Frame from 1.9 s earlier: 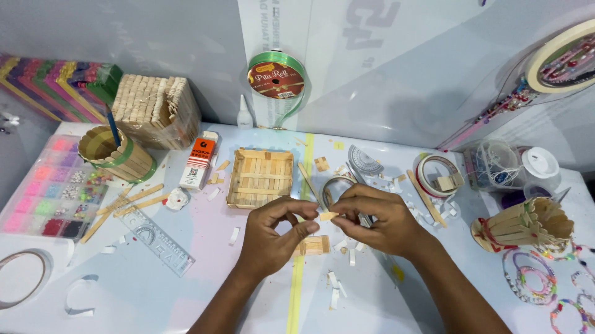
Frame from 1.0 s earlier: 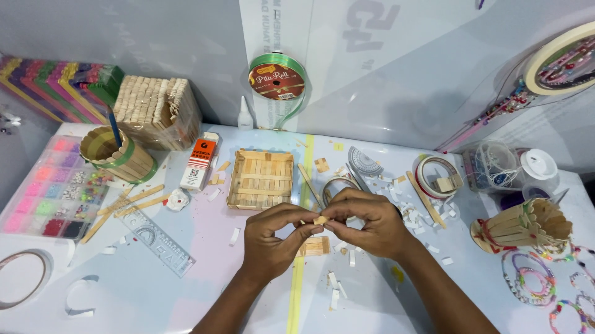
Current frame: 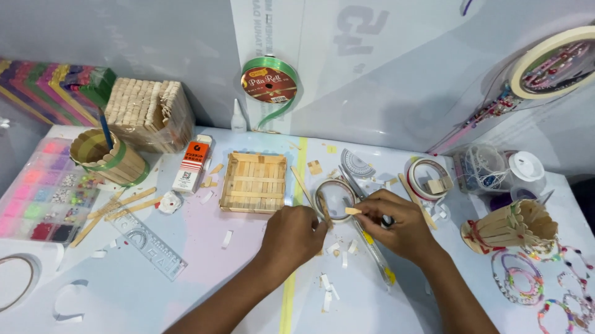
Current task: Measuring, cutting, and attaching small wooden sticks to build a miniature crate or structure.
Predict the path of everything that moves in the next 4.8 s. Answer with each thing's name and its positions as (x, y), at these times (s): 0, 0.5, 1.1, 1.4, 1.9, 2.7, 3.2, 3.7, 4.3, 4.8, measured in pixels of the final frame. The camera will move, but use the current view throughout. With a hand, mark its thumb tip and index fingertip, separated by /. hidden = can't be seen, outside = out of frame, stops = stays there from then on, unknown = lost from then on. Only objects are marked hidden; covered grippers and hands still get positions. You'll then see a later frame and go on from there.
short wooden stick piece: (353, 212) (355, 210) (307, 221) (287, 226) stops
longer wooden craft stick: (324, 206) (330, 205) (263, 157) (267, 161) (273, 166) (291, 186) (292, 193) (291, 198) (291, 202) (289, 205)
left hand: (321, 226)/(316, 229) (325, 217)/(317, 222) (263, 180)/(264, 176) (257, 183)/(260, 175) (261, 186)/(266, 177) (274, 195)/(283, 188) (284, 198)/(290, 194) (284, 202)/(291, 196) (285, 204)/(293, 202) (286, 205)/(295, 206)
right hand: (357, 216)/(354, 209) (358, 215)/(355, 207) (314, 225)/(308, 218) (297, 222)/(291, 223) (298, 226)/(295, 224) (315, 188)/(307, 185) (305, 191)/(298, 189) (297, 196)/(292, 194) (301, 204)/(297, 200) (299, 206)/(294, 202)

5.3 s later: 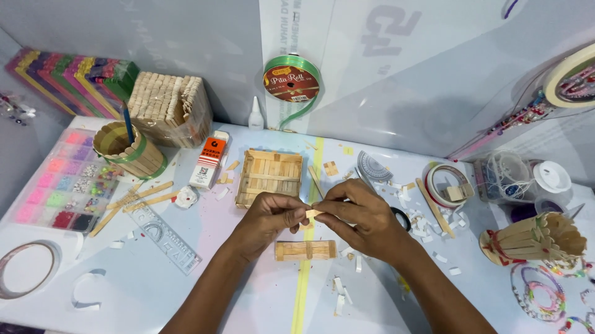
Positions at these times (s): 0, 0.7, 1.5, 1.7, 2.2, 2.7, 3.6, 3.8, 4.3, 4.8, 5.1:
black-handled scissors: (401, 217) (401, 217) (401, 217) (401, 217) (381, 204) (390, 201) (366, 246) (351, 239) (331, 233) stops
longer wooden craft stick: (313, 212) (317, 206) (322, 210) (323, 210) (316, 186) (316, 181) (300, 170) (294, 167) (326, 195) (337, 204) (337, 205)
left hand: (305, 209)/(313, 214) (311, 206)/(311, 208) (316, 211)/(319, 208) (315, 215)/(318, 214) (296, 194)/(300, 195) (293, 191)/(296, 194) (283, 185)/(288, 185) (276, 183)/(281, 182) (306, 204)/(308, 204) (318, 213)/(318, 215) (319, 214)/(319, 216)
right hand: (319, 214)/(315, 209) (321, 209)/(314, 199) (327, 209)/(322, 207) (328, 213)/(323, 211) (395, 233)/(397, 210) (391, 225)/(400, 207) (342, 274)/(369, 234) (344, 267)/(357, 251) (322, 260)/(332, 259) (322, 254)/(332, 256) (320, 254)/(332, 256)

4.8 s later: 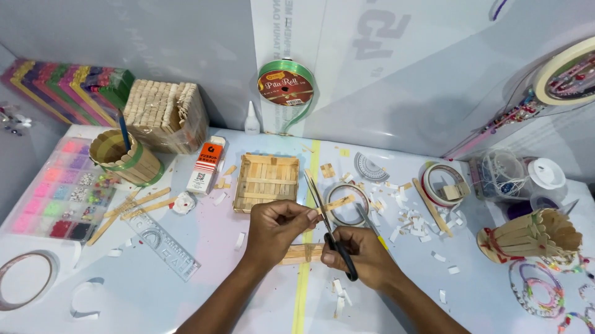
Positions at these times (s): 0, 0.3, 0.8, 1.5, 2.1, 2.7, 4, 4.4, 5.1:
black-handled scissors: (330, 230) (330, 231) (328, 234) (320, 253) (371, 220) (387, 210) (389, 212) (391, 212) (379, 215)
longer wooden craft stick: (335, 205) (335, 206) (335, 208) (328, 234) (312, 211) (312, 211) (345, 220) (346, 220) (336, 228)
left hand: (316, 215)/(316, 217) (317, 215)/(317, 217) (318, 216)/(317, 220) (316, 230)/(310, 236) (316, 220)/(314, 224) (303, 226)/(308, 226) (309, 219)/(306, 226) (286, 235)/(294, 244) (319, 227)/(324, 224)
right hand: (320, 255)/(331, 257) (319, 255)/(331, 257) (318, 255)/(332, 266) (311, 259)/(312, 288) (347, 237)/(346, 240) (364, 225)/(365, 230) (359, 223)/(366, 218) (360, 223)/(367, 218) (352, 233)/(359, 225)

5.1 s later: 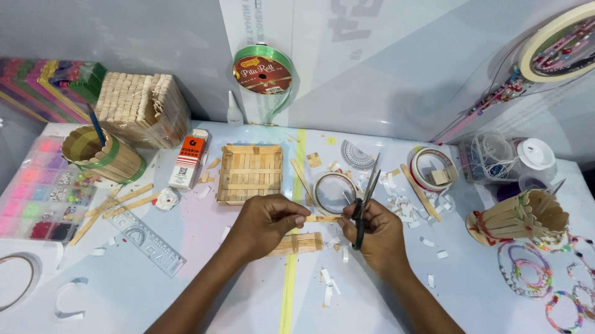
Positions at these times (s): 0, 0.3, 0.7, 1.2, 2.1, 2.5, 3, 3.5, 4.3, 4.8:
black-handled scissors: (363, 204) (357, 209) (341, 231) (329, 253) (330, 260) (332, 264) (340, 255) (369, 209) stops
longer wooden craft stick: (322, 219) (320, 225) (321, 227) (320, 230) (322, 231) stops
left hand: (303, 218)/(309, 215) (309, 226)/(311, 214) (310, 227)/(309, 212) (311, 230)/(314, 221) (314, 231)/(318, 222) (315, 232)/(320, 223) (315, 227)/(317, 227) (319, 231)/(320, 228) (323, 239)/(323, 230) (317, 234)/(322, 227)
right hand: (339, 223)/(345, 215) (331, 227)/(337, 221) (337, 235)/(338, 211) (330, 234)/(329, 230) (327, 236)/(330, 230) (327, 237)/(335, 237) (326, 238)/(337, 226) (334, 230)/(346, 224) stops

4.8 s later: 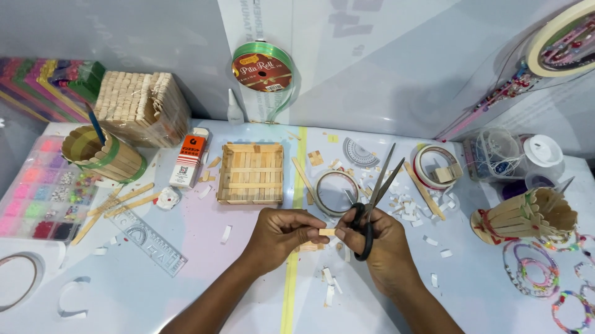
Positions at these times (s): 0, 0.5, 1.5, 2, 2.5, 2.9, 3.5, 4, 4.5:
black-handled scissors: (371, 205) (369, 206) (334, 223) (310, 236) (312, 232) (310, 232) (308, 234) (310, 244) (307, 246)
longer wooden craft stick: (326, 232) (327, 232) (311, 204) (309, 209) (319, 213) (317, 212) (316, 214) (315, 225) (314, 227)
left hand: (318, 233)/(323, 226) (319, 235)/(324, 227) (298, 209)/(303, 208) (305, 212)/(308, 213) (310, 216)/(311, 219) (307, 216)/(309, 219) (308, 217)/(308, 219) (309, 222)/(305, 231) (306, 225)/(303, 233)
right hand: (337, 231)/(345, 219) (336, 231)/(345, 219) (323, 243)/(319, 242) (308, 256)/(313, 266) (310, 252)/(316, 264) (306, 253)/(323, 269) (303, 252)/(319, 271) (301, 253)/(308, 278) (301, 253)/(306, 281)

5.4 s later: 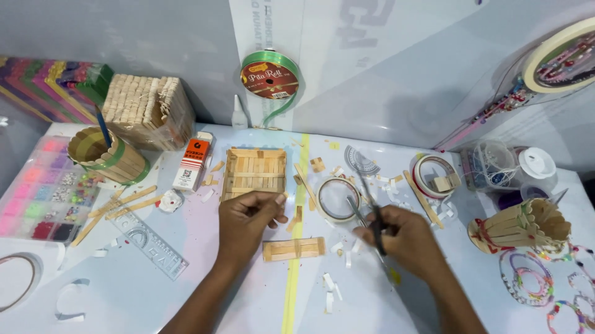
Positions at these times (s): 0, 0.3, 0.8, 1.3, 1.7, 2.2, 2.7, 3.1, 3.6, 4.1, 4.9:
black-handled scissors: (373, 212) (386, 190) (377, 191) (369, 193) (348, 200) stops
small cut wooden stick segment: (281, 199) (269, 189) (271, 187) (275, 190) (280, 193) (299, 208) (293, 211) (296, 217) (298, 214) (320, 193) (319, 210)
left hand: (282, 199)/(285, 200) (268, 189)/(270, 190) (268, 190)/(271, 186) (274, 193)/(276, 190) (279, 199)/(281, 191) (297, 213)/(300, 205) (291, 208)/(301, 212) (296, 213)/(307, 212) (297, 212)/(303, 209) (275, 195)/(279, 189) (280, 207)/(283, 194)
right hand: (358, 235)/(364, 226) (403, 216)/(405, 207) (399, 207)/(406, 195) (400, 209)/(401, 197) (360, 212)/(357, 204) (293, 215)/(300, 197) (290, 223)/(285, 193) (296, 229)/(284, 196) (298, 225)/(294, 199) (324, 204)/(320, 180) (324, 220)/(319, 204)

